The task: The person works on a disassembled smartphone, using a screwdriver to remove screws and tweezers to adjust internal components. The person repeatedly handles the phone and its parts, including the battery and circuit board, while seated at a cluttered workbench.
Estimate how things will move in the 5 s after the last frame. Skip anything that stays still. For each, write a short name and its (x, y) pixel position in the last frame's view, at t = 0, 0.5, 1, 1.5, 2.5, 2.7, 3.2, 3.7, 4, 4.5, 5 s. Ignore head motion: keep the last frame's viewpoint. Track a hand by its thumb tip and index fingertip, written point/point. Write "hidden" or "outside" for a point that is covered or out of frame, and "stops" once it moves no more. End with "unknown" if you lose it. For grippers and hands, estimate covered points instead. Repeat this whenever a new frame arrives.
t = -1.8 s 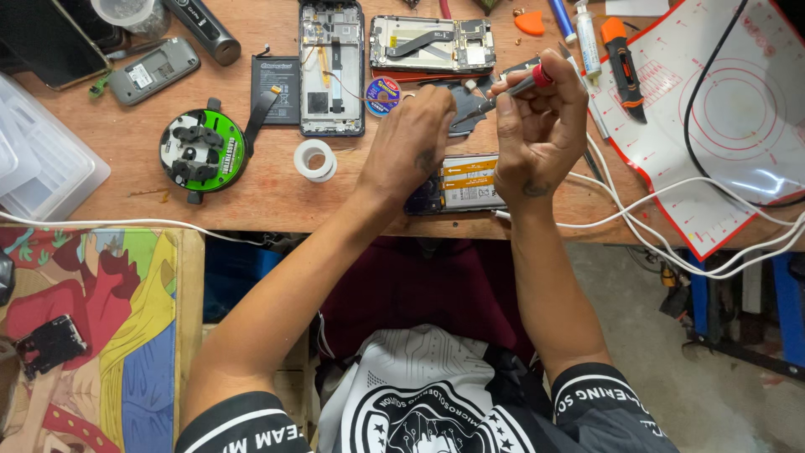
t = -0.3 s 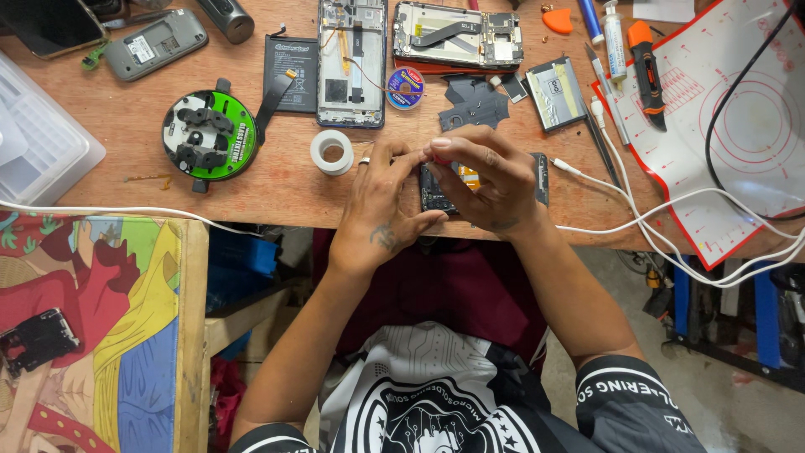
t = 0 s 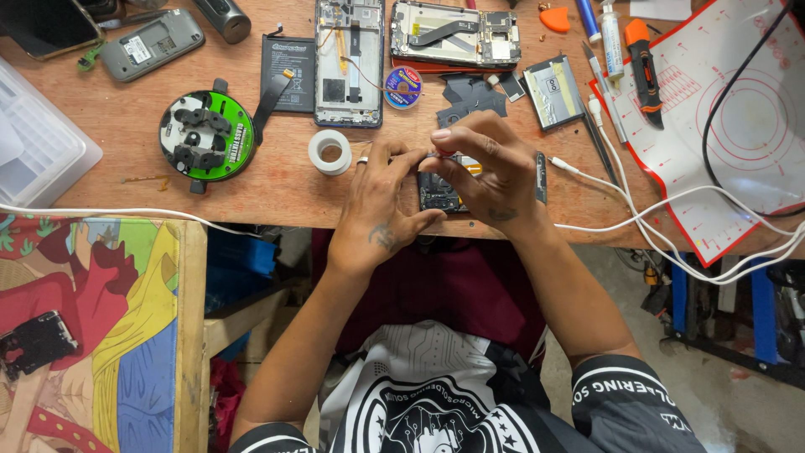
red-capped precision screwdriver: (440, 151) (443, 145) (445, 141) (445, 140) (441, 141) (445, 138) (443, 134) (471, 128) (487, 126) (487, 128) (476, 129)
left hand: (441, 220)/(426, 148) (443, 221)/(429, 144) (442, 220)/(427, 147) (443, 219)/(429, 146) (441, 219)/(426, 146) (443, 221)/(428, 146) (441, 221)/(424, 151) (432, 179)/(425, 160) (434, 173)/(426, 170) (434, 174)/(426, 161) (433, 182)/(425, 167)
right hand: (425, 167)/(437, 132) (435, 161)/(439, 132) (433, 176)/(448, 123) (447, 154)/(444, 121) (427, 171)/(447, 121) (436, 151)/(447, 107) (427, 162)/(447, 107) (454, 145)/(490, 91) (467, 142)/(511, 87) (465, 145)/(504, 90) (459, 147)/(485, 97)

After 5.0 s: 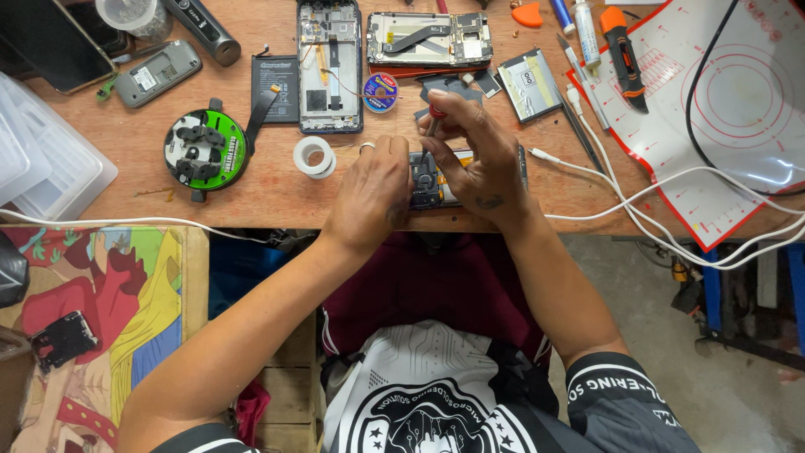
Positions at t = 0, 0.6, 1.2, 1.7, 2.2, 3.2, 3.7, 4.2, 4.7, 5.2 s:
red-capped precision screwdriver: (434, 122) (435, 121) (440, 125) (545, 77) (461, 124) (417, 170) (411, 174) (405, 182) stops
left hand: (408, 177)/(398, 163) (407, 179)/(399, 162) (403, 165)/(395, 153) (446, 100)/(445, 98) (421, 225)/(398, 148) (414, 217)/(397, 149) stops
right hand: (422, 140)/(435, 90) (428, 138)/(438, 91) (433, 137)/(444, 98) (527, 88)/(602, 45) (449, 140)/(485, 88) (412, 190)/(415, 153) (407, 193)/(410, 157) (402, 200)/(392, 171) (393, 210)/(390, 176) (405, 197)/(397, 169)

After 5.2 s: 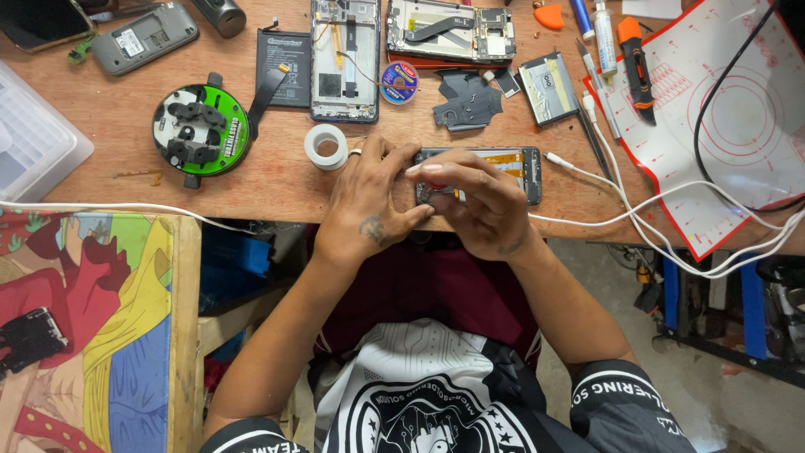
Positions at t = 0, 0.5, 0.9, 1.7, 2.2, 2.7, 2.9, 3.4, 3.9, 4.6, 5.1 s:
red-capped precision screwdriver: (434, 184) (437, 182) (436, 178) (441, 179) (449, 172) (446, 179) (454, 173) (483, 169) (493, 179) (494, 183) (542, 173)
left hand: (427, 216)/(416, 146) (425, 215)/(413, 146) (429, 214)/(415, 144) (426, 213)/(416, 142) (425, 220)/(417, 190) (421, 216)/(419, 194) (421, 216)/(420, 192) (418, 204)/(414, 199) (416, 203)/(415, 198) (419, 208)/(417, 193) (448, 166)/(444, 150)
right hand: (433, 201)/(432, 173) (425, 198)/(433, 165) (428, 202)/(434, 161) (422, 210)/(433, 158) (433, 197)/(445, 149) (431, 205)/(443, 165) (444, 190)/(460, 154) (472, 181)/(499, 143) (475, 187)/(503, 153) (469, 185)/(489, 155) (518, 173)/(563, 142)

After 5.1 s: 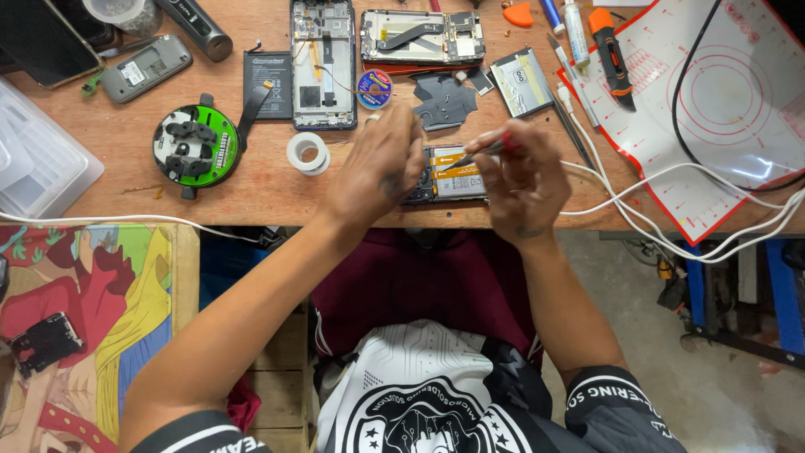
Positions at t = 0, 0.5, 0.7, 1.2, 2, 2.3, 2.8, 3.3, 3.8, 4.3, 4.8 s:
red-capped precision screwdriver: (482, 152) (527, 126) (533, 104) (462, 114) (445, 100) stops
left hand: (414, 159)/(407, 144) (429, 110)/(433, 105) (408, 104)/(418, 107) (416, 211)/(391, 145) (421, 207)/(390, 150) (385, 179)/(396, 154) (402, 174)/(411, 150) (422, 172)/(429, 148) (423, 173)/(428, 152) (408, 169)/(411, 143) (409, 155)/(412, 141)
right hand: (476, 159)/(507, 123) (511, 143)/(549, 107) (522, 124)/(566, 77) (484, 122)/(477, 112) (444, 210)/(444, 136) (451, 210)/(447, 137) (464, 209)/(447, 129) (465, 212)/(447, 137) (463, 211)/(449, 139) (458, 207)/(445, 133) (451, 210)/(446, 123)

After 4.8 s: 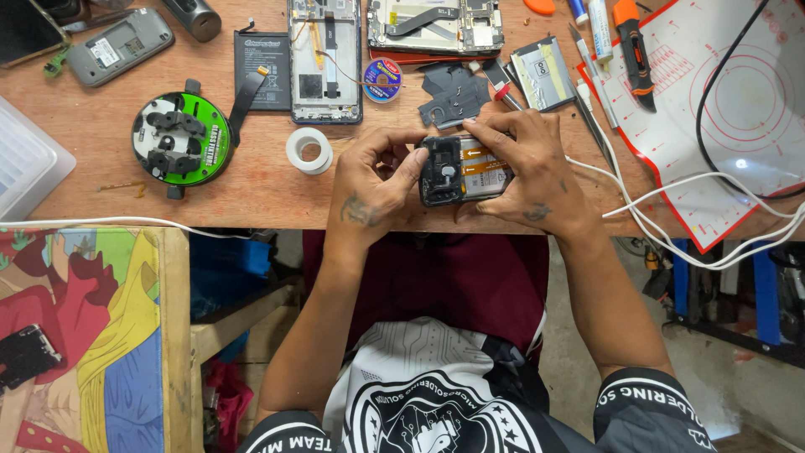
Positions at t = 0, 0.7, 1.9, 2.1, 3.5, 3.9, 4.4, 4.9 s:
metal tweezers: (594, 131) (594, 131) (594, 131) (594, 131) (603, 88) (537, 234) (499, 203) (479, 218)
right hand: (464, 213)/(466, 122) (461, 229)/(467, 131) (429, 213)/(429, 188) (426, 212)/(428, 190) (613, 104)/(619, 108) (493, 225)/(487, 192) (466, 196)/(462, 196) (453, 211)/(453, 204)

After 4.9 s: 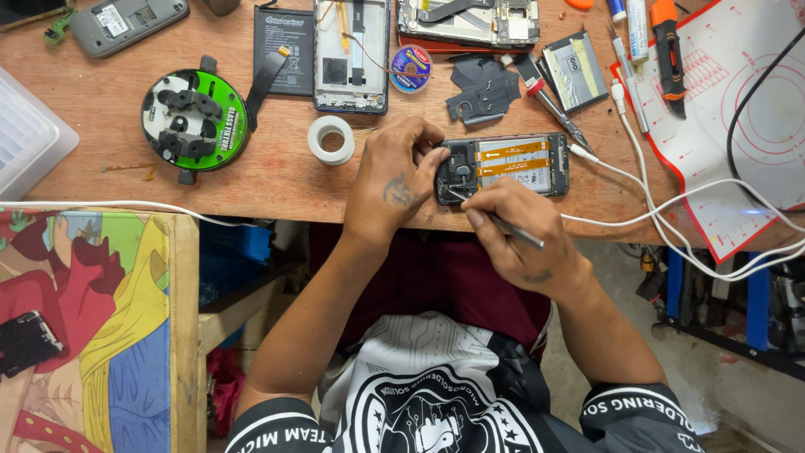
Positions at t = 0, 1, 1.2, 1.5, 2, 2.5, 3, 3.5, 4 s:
metal tweezers: (501, 221) (487, 191) (487, 198) (480, 194) (535, 94) (547, 113) (689, 103) (646, 111) (647, 111)
black plastic motherboard cover: (457, 171) (451, 175) (450, 175) (449, 176) (453, 172) (451, 174) (454, 171) (456, 173) (441, 135)
left hand: (444, 150)/(437, 137) (443, 151)/(436, 138) (444, 152)/(437, 139) (442, 152)/(437, 139) (465, 184)/(438, 143) (449, 215)/(440, 142) (454, 209)/(443, 137) (448, 163)/(447, 145) (421, 122)/(418, 102)
right hand: (473, 212)/(473, 204) (469, 200)/(468, 189) (470, 203)/(469, 195) (462, 198)/(471, 196) (498, 89)/(515, 85) (521, 101)/(527, 92) (652, 114)/(661, 114) (623, 126)/(646, 114) (627, 130)/(652, 107)

